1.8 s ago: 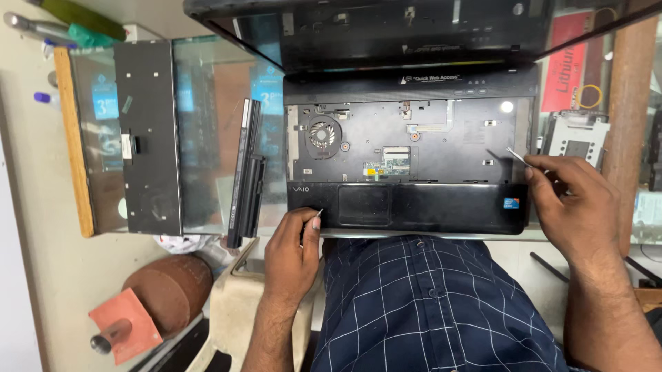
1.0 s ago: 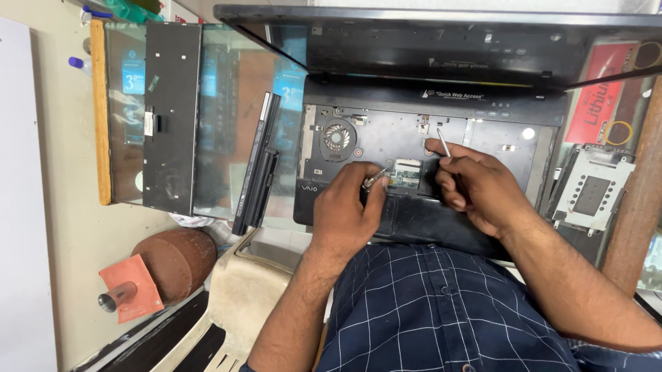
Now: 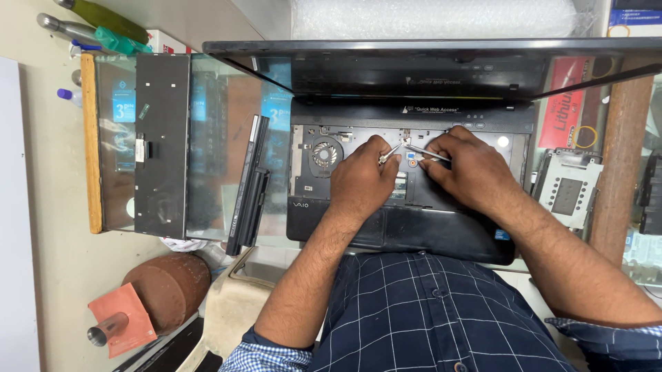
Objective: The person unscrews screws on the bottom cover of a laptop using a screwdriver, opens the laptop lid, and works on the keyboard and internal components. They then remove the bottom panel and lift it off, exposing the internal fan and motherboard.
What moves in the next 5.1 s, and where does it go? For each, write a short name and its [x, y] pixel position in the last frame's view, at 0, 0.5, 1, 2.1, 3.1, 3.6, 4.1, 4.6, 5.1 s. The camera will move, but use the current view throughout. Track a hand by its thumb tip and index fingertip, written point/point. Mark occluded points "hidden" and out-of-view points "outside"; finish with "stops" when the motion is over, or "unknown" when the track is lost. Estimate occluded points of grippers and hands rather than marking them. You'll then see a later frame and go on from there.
thin screwdriver with red end: [386, 156] [385, 157] [388, 154] [390, 152] [390, 143] [391, 144] [379, 153] [237, 241] [283, 226]
metal tweezers: [427, 154] [423, 157] [423, 145] [425, 143] [441, 151] [443, 149] [440, 151] [387, 183] [310, 221]
left hand: [396, 158]/[385, 156] [396, 159]/[385, 156] [398, 157]/[385, 151] [401, 156]/[385, 150] [404, 157]/[385, 144] [406, 157]/[386, 149] [401, 159]/[383, 154] [245, 212]/[251, 209] [286, 216]/[295, 201]
right hand: [426, 166]/[431, 154] [421, 167]/[427, 153] [419, 156]/[429, 147] [422, 157]/[430, 146] [437, 164]/[440, 160] [438, 164]/[441, 159] [435, 165]/[439, 158] [389, 195]/[387, 179] [309, 241]/[314, 224]

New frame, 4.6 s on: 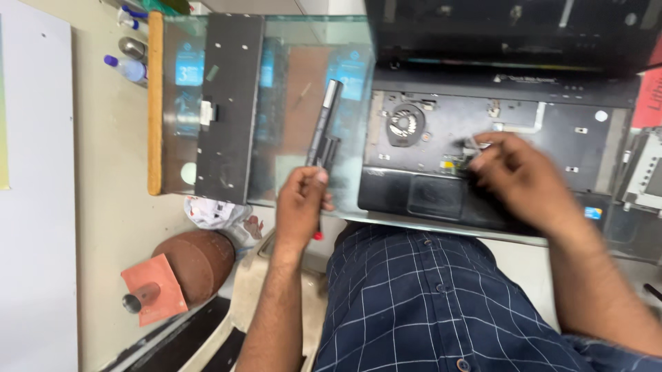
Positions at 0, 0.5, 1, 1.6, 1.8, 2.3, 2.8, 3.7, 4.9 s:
black Sony VAIO laptop: [494, 129] [494, 129] [494, 129] [494, 129] [494, 129] [494, 129] [494, 129] [488, 136] [514, 197]
thin screwdriver with red end: [320, 202] [298, 173] [616, 243] outside outside hidden hidden outside outside
metal tweezers: [478, 151] [362, 182] [645, 245] outside outside hidden hidden hidden hidden
left hand: [327, 174]/[328, 173] [373, 179]/[377, 166] [358, 148]/[361, 136] [359, 143]/[352, 135] [357, 150]/[350, 143] [362, 151]/[352, 135] [346, 139]/[345, 110] [383, 75]/[378, 37] [368, 158]/[372, 155]
right hand: [481, 162]/[477, 147] [391, 207]/[394, 191] [629, 252]/[647, 252] outside outside outside [614, 212]/[628, 200] [590, 203]/[604, 191] outside/[658, 233]

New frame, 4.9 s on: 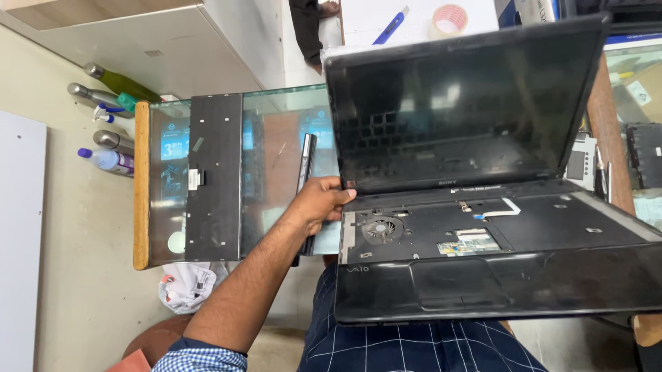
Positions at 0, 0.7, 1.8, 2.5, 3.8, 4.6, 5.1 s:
black Sony VAIO laptop: [481, 207] [462, 202] [467, 177] [468, 142] [442, 151] [434, 154] [415, 159]
black laptop bottom cover: hidden hidden [483, 189] [468, 140] [442, 148] [435, 151] [416, 156]
left hand: [353, 192]/[355, 190] [353, 199]/[354, 198] [365, 211]/[355, 196] [365, 201]/[351, 185] [375, 216]/[331, 172] [358, 222]/[320, 182] [380, 173]/[356, 112]
right hand: [614, 197]/[597, 212] [628, 187]/[602, 204] [596, 192]/[591, 167] [542, 158]/[564, 136] [514, 199]/[556, 169] [518, 211]/[543, 182] [497, 211]/[522, 184]

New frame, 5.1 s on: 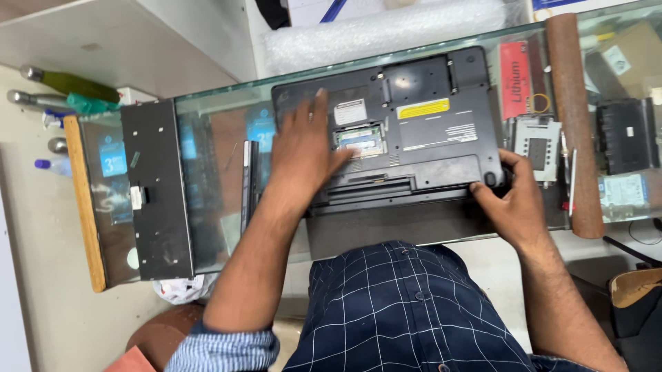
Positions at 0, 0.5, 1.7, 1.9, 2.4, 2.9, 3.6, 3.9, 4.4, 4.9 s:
black Sony VAIO laptop: [391, 134] [354, 149] [353, 153] [352, 153] [352, 149] [352, 149] [372, 158] [383, 165] [390, 163] [387, 159]
black laptop bottom cover: [391, 132] [354, 149] [353, 153] [352, 153] [352, 149] [352, 149] [373, 156] [383, 163] [390, 161] [387, 157]
left hand: [351, 156]/[319, 94] [396, 78]/[412, 66] [435, 77]/[416, 73] [437, 83]/[426, 70] [438, 81]/[433, 63] [432, 82]/[422, 70] [455, 76]/[445, 74] [454, 76]/[439, 74] [394, 101]/[384, 92] [396, 96]/[371, 95]
right hand: [474, 184]/[499, 154] [427, 200]/[452, 164] [420, 214]/[444, 175] [419, 213]/[444, 176] [417, 211]/[442, 176] [417, 211]/[443, 176] [442, 216]/[466, 183] [462, 226]/[486, 191] [467, 224]/[495, 186] [463, 215]/[487, 185]

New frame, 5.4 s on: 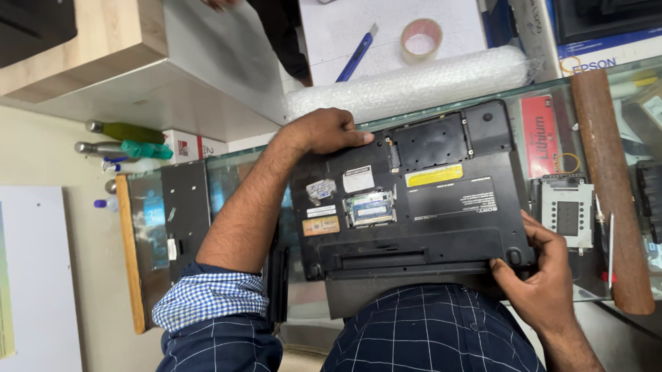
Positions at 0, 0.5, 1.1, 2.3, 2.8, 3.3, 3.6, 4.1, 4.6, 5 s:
black Sony VAIO laptop: [412, 196] [414, 182] [416, 176] [432, 170] [442, 169] [448, 161] [444, 162] [431, 177] stops
black laptop bottom cover: [412, 194] [413, 181] [415, 177] [427, 175] [433, 175] [437, 169] [434, 170] [423, 181] stops
left hand: [371, 140]/[346, 141] [343, 133]/[316, 140] [341, 132]/[311, 135] [321, 148]/[304, 130] [348, 239]/[320, 206] [339, 183]/[306, 151] [339, 137]/[321, 126] [339, 142]/[313, 141] stops
right hand: [494, 260]/[522, 229] [499, 244]/[530, 214] [502, 238]/[529, 206] [517, 227]/[546, 207] [537, 226]/[545, 214] [551, 219]/[582, 194] [539, 224]/[564, 198] [527, 231]/[547, 209] [526, 231]/[539, 206] [528, 234]/[533, 209]

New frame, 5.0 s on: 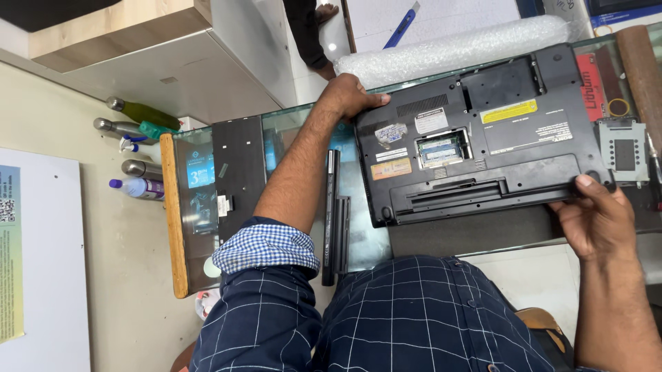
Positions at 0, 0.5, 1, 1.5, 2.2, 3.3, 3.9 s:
black Sony VAIO laptop: [478, 143] [481, 133] [476, 137] [472, 137] [468, 151] stops
black laptop bottom cover: [478, 141] [482, 132] [477, 135] [475, 137] [484, 126] [455, 100] [460, 97]
left hand: [393, 101]/[363, 107] [400, 188]/[357, 148] [400, 210]/[356, 177] [397, 209]/[358, 175] [391, 200]/[348, 168] [333, 133]/[337, 117] [338, 119]/[337, 116]
right hand: [583, 181]/[583, 161] [578, 193]/[568, 170] [492, 201]/[493, 206] [471, 196]/[465, 205] [478, 187]/[472, 201] [543, 91]/[529, 113] [547, 91]/[533, 112]

